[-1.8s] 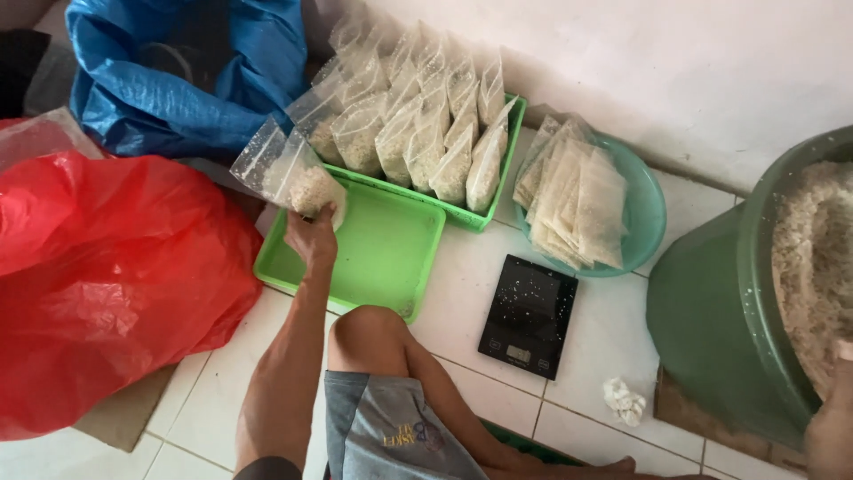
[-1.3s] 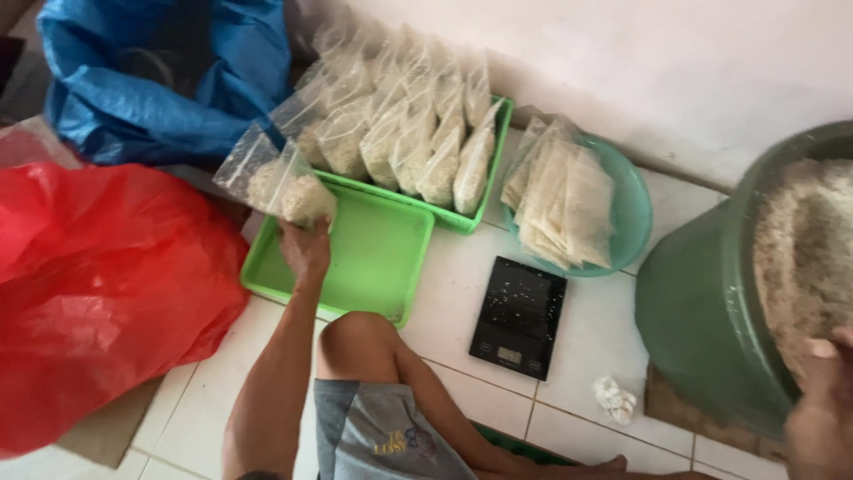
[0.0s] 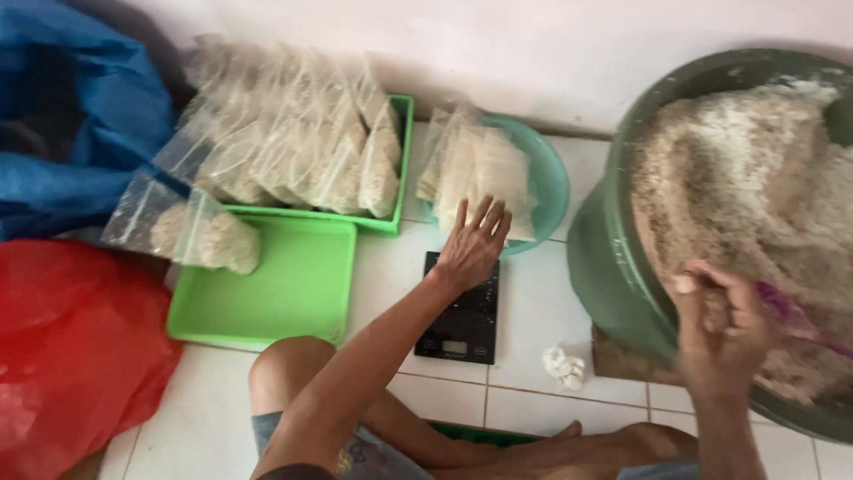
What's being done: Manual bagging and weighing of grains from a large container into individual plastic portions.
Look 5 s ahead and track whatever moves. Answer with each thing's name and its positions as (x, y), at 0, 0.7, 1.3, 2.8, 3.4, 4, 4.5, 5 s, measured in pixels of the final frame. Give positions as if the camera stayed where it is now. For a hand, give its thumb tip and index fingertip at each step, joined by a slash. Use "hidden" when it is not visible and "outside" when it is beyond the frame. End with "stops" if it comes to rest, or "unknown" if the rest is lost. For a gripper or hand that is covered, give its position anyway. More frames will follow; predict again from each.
clear plastic zip bag: (503, 180) (503, 180) (502, 185) (571, 301) (558, 337) (554, 327) (545, 331) (545, 349)
left hand: (498, 241)/(503, 211) (496, 228)/(493, 220) (487, 217)/(486, 223) (466, 363)/(478, 320) (579, 452)/(591, 280) (607, 397)/(601, 289) (600, 398)/(573, 251) (592, 387)/(600, 344)
right hand: (685, 286)/(699, 269) (678, 283)/(688, 263) (679, 287)/(688, 266) (611, 318)/(587, 227) (536, 422)/(659, 290) (515, 412)/(553, 334) (523, 416)/(557, 347) (535, 418)/(563, 362)

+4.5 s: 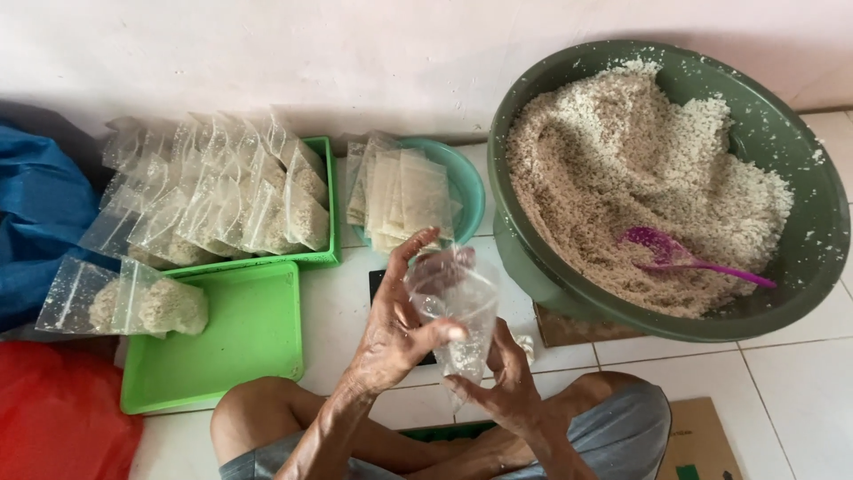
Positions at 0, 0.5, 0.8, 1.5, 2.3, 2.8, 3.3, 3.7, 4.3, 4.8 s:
clear plastic zip bag: (457, 309) (468, 324) (529, 264) (451, 240) (427, 260) (391, 269) (412, 272) (444, 271) (440, 268) (512, 172)
purple plastic scoop: (680, 256) (680, 256) (680, 256) (668, 259) (625, 132) (545, 131) (552, 189) (635, 155) (548, 215) (632, 224)
left hand: (466, 343)/(434, 230) (479, 340)/(480, 304) (541, 314)/(524, 238) (487, 285)/(455, 210) (452, 297)/(429, 239) (420, 303)/(394, 245) (439, 310)/(416, 255) (472, 319)/(443, 239) (465, 311)/(436, 248) (554, 233)/(512, 141)
right hand: (448, 388)/(466, 319) (457, 386)/(472, 331) (508, 353)/(543, 272) (720, 281)/(707, 275) (664, 145)/(642, 117) (563, 131)/(535, 125) (578, 210)/(562, 187) (688, 161)/(662, 135) (581, 226)/(540, 203) (696, 209)/(656, 197)

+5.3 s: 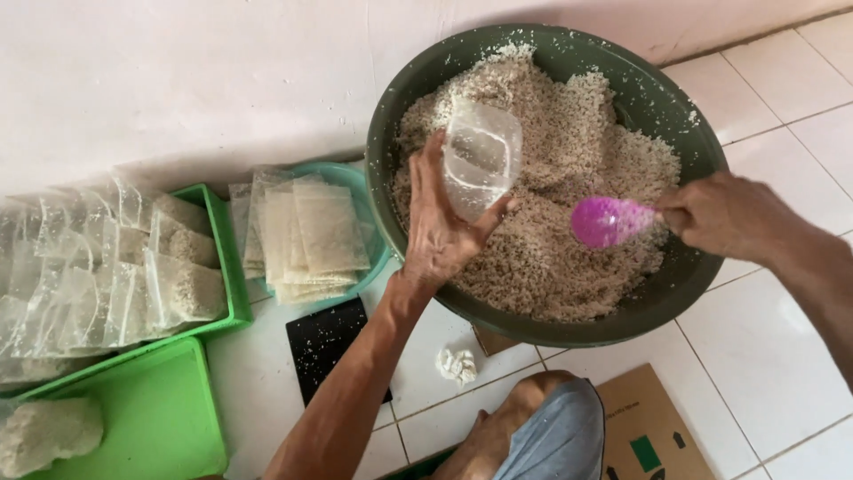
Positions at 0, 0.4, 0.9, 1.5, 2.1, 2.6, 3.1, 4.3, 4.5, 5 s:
clear plastic zip bag: (478, 163) (481, 163) (501, 179) (510, 183) (511, 183) (491, 172) (483, 167) (507, 179) (502, 179) (494, 181)
purple plastic scoop: (620, 220) (534, 243) (597, 191) (591, 140) (523, 163) (598, 107) (586, 262) (593, 127) (564, 136) (506, 166)
left hand: (519, 204)/(448, 127) (519, 206)/(445, 129) (524, 218)/(479, 149) (529, 225)/(479, 145) (522, 221)/(482, 149) (510, 203)/(463, 142) (505, 199)/(456, 140) (525, 213)/(485, 148) (523, 214)/(480, 147) (519, 214)/(475, 150)
right hand: (677, 209)/(663, 217) (547, 257)/(536, 259) (651, 197)/(634, 194) (660, 130)/(642, 130) (587, 164)/(564, 163) (680, 101)/(669, 107) (627, 263)/(616, 258) (667, 112)/(655, 117) (635, 117)/(624, 119) (560, 132)/(563, 146)

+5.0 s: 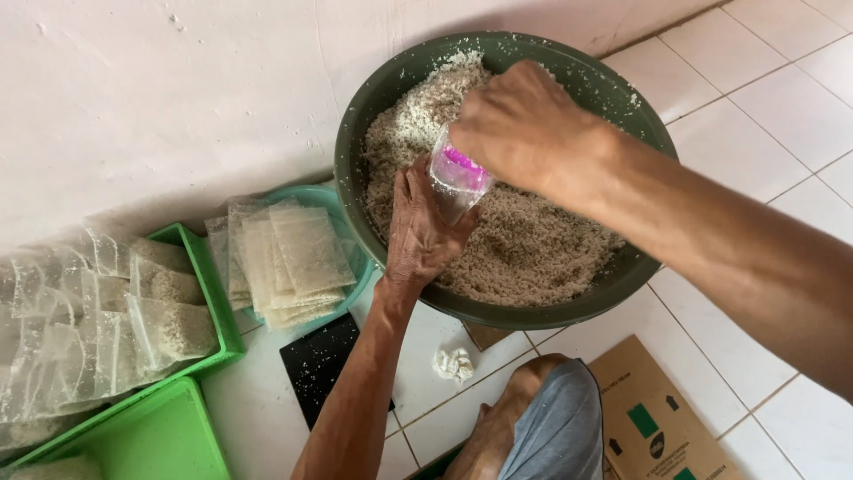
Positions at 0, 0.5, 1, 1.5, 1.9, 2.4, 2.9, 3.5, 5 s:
clear plastic zip bag: (457, 179) (443, 170) (442, 166) (423, 167) (433, 165) (452, 174) (453, 176) (433, 168) (475, 173)
purple plastic scoop: (465, 163) (553, 119) (555, 200) (502, 228) (540, 178) (532, 110) (463, 156) (542, 127) (570, 242)
left hand: (485, 208)/(435, 151) (473, 198)/(419, 152) (456, 203)/(419, 155) (449, 190)/(403, 156) (464, 195)/(412, 151) (466, 205)/(435, 155) (468, 208)/(430, 152) (455, 196)/(412, 153) (504, 203)/(474, 151)
right hand: (511, 126)/(515, 139) (621, 110)/(613, 117) (596, 193)/(598, 202) (514, 222)/(512, 226) (594, 181)/(579, 178) (592, 100)/(583, 96) (514, 140)/(512, 146) (604, 138)/(597, 133) (459, 247)/(468, 192)

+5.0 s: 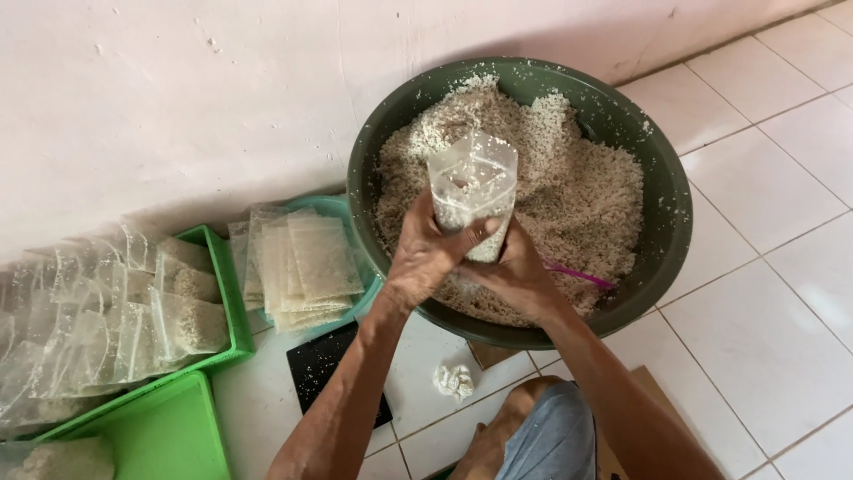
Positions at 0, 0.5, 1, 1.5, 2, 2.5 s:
clear plastic zip bag: (473, 197) (443, 190) (448, 189) (406, 184) (423, 201) (297, 304)
purple plastic scoop: (562, 269) (562, 269) (527, 257) (527, 254) (495, 259) (495, 259)
left hand: (497, 228)/(472, 177) (485, 234)/(455, 191) (486, 227)/(446, 178) (468, 236)/(422, 183) (449, 282)/(441, 213) (314, 387)/(297, 312)
right hand: (458, 268)/(469, 215) (463, 268)/(474, 192) (571, 272)/(568, 255) (568, 265)/(557, 247) (493, 263)/(489, 207) (324, 354)/(324, 312)

